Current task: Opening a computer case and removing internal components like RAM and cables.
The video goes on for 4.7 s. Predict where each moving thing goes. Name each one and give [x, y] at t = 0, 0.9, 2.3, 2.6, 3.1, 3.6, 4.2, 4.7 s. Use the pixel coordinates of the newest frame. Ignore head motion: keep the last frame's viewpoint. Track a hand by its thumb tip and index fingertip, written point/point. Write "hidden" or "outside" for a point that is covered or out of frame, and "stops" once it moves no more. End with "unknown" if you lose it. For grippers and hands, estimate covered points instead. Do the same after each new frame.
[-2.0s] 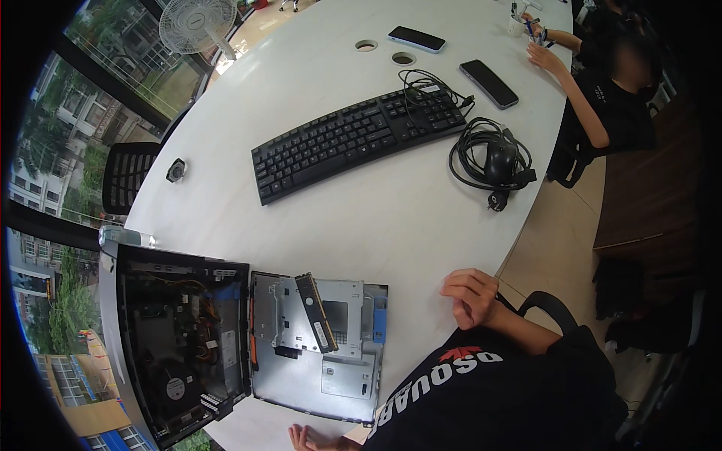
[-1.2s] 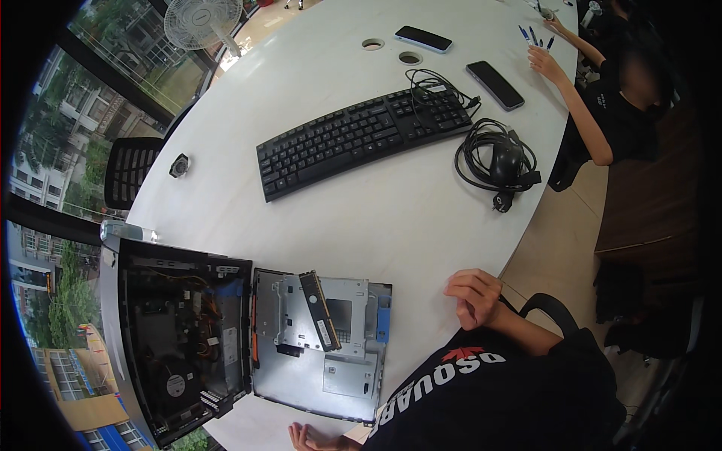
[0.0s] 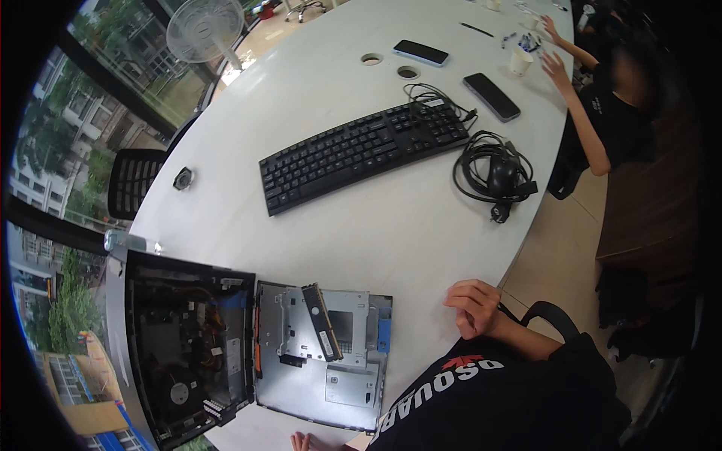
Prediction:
orange SATA cable: [257, 345] [257, 345] [256, 339] [256, 352] [261, 400] [283, 443] [299, 387] [307, 388]
left hand: [312, 445]/[304, 435] [312, 441]/[311, 429] [258, 355]/[257, 354] [253, 360]/[250, 361] [278, 414]/[270, 409] [289, 428]/[283, 421] [359, 400]/[339, 383] [347, 390]/[337, 374]
right hand: [462, 309]/[450, 301] [474, 298]/[461, 286] [459, 291]/[447, 291] [462, 289]/[449, 288] [458, 289]/[447, 288] [463, 289]/[452, 289] [460, 290]/[449, 291] [459, 293]/[449, 293]

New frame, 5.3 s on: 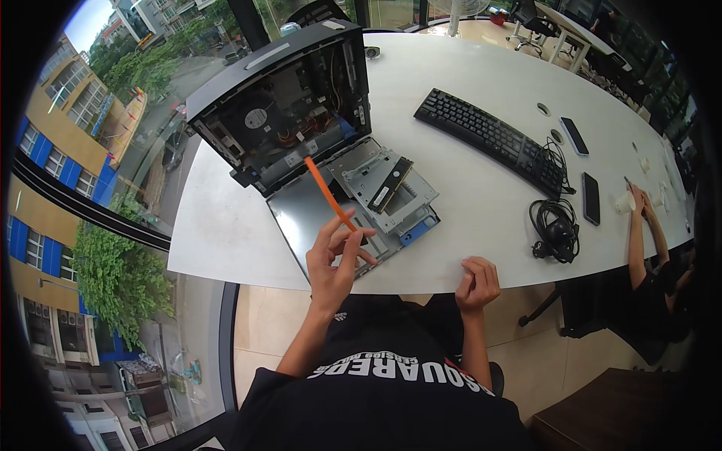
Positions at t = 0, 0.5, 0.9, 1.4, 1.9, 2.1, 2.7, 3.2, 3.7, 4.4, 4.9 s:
orange SATA cable: [333, 204] [316, 221] [339, 205] [348, 214] [353, 223] [352, 226] [356, 231] [340, 235] [361, 253] [365, 262] [375, 283]
left hand: [355, 238]/[352, 219] [349, 231]/[358, 228] [350, 230]/[356, 221] [351, 232]/[355, 223] [352, 232]/[355, 222] [349, 233]/[354, 220] [360, 256]/[358, 211] [322, 241]/[350, 223] [357, 242]/[367, 229] [367, 242]/[377, 239] [406, 283]/[406, 281]

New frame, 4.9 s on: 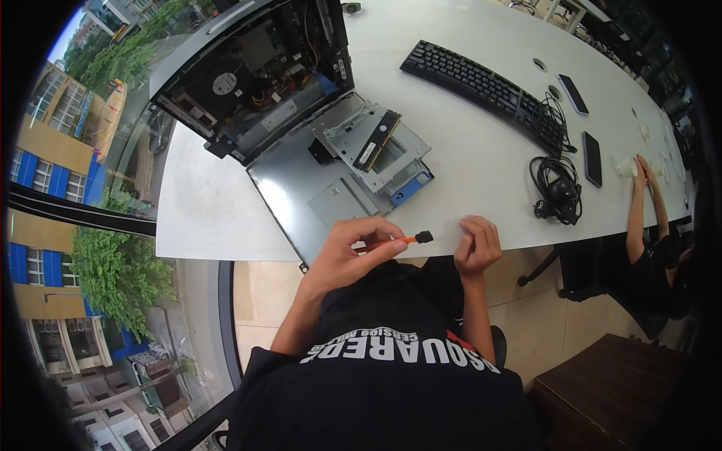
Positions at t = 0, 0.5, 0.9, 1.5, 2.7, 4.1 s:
orange SATA cable: [367, 247] [392, 267] [387, 264] [384, 260] [390, 260] [406, 263]
left hand: [400, 245]/[400, 244] [419, 274]/[409, 267] [413, 272]/[406, 266] [412, 270]/[417, 262] stops
right hand: [470, 231]/[464, 222] [439, 280]/[438, 262] [436, 273]/[437, 260] [431, 274]/[432, 263] [430, 274]/[432, 263] [436, 269]/[439, 262]

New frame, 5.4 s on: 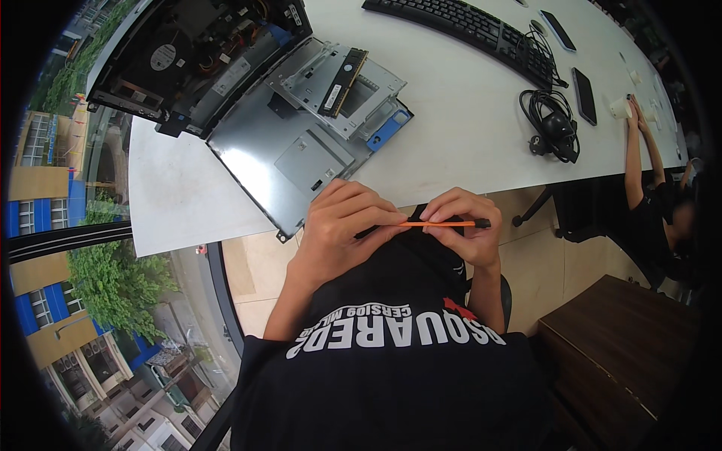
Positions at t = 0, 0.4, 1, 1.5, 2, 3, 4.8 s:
orange SATA cable: [408, 224] [413, 227] [430, 226] [436, 227] [437, 233] [447, 235] [414, 200]
left hand: [398, 230]/[396, 221] [403, 234]/[402, 222] [408, 235]/[405, 226] [409, 236]/[408, 225] [407, 242]/[397, 231] [401, 246]/[390, 237] [347, 191]/[348, 188]
right hand: [427, 229]/[432, 220] [418, 232]/[422, 222] [422, 232]/[425, 220] [428, 233]/[433, 222] [428, 239]/[432, 230] [422, 241]/[427, 232] [442, 216]/[443, 204]

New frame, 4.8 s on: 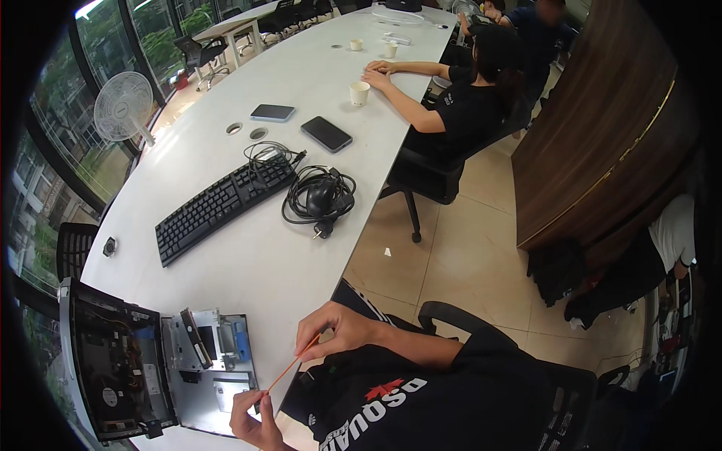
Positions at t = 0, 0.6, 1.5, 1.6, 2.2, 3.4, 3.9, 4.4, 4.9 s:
orange SATA cable: [289, 366] [288, 370] [272, 381] [272, 381] [281, 381] [286, 380] [293, 380] stops
left hand: [261, 395]/[258, 394] [269, 397]/[260, 396] [258, 412]/[243, 404] [259, 412]/[245, 405] [271, 405]/[258, 398] [281, 401]/[266, 393] [288, 399]/[277, 394] [289, 400]/[279, 396] [293, 392]/[282, 387]
right hand: [305, 362]/[297, 356] [317, 348]/[312, 343] [298, 356]/[287, 350] [298, 356]/[287, 351] [302, 361]/[292, 355] [309, 360]/[299, 355] [313, 361]/[305, 358] [315, 367]/[308, 363] [310, 372]/[303, 367]

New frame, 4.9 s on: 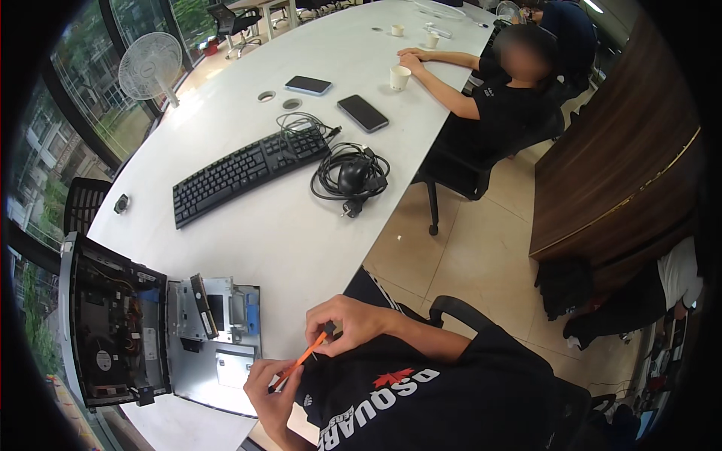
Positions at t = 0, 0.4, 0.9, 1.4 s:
orange SATA cable: [300, 360] [269, 362] [222, 378] [222, 384]
left hand: [299, 369]/[289, 363] [266, 374]/[258, 371] [224, 383]/[219, 382] [233, 383]/[234, 381]
right hand: [322, 351]/[316, 345] [311, 333]/[303, 321] [281, 293]/[281, 293] [284, 290]/[283, 290]

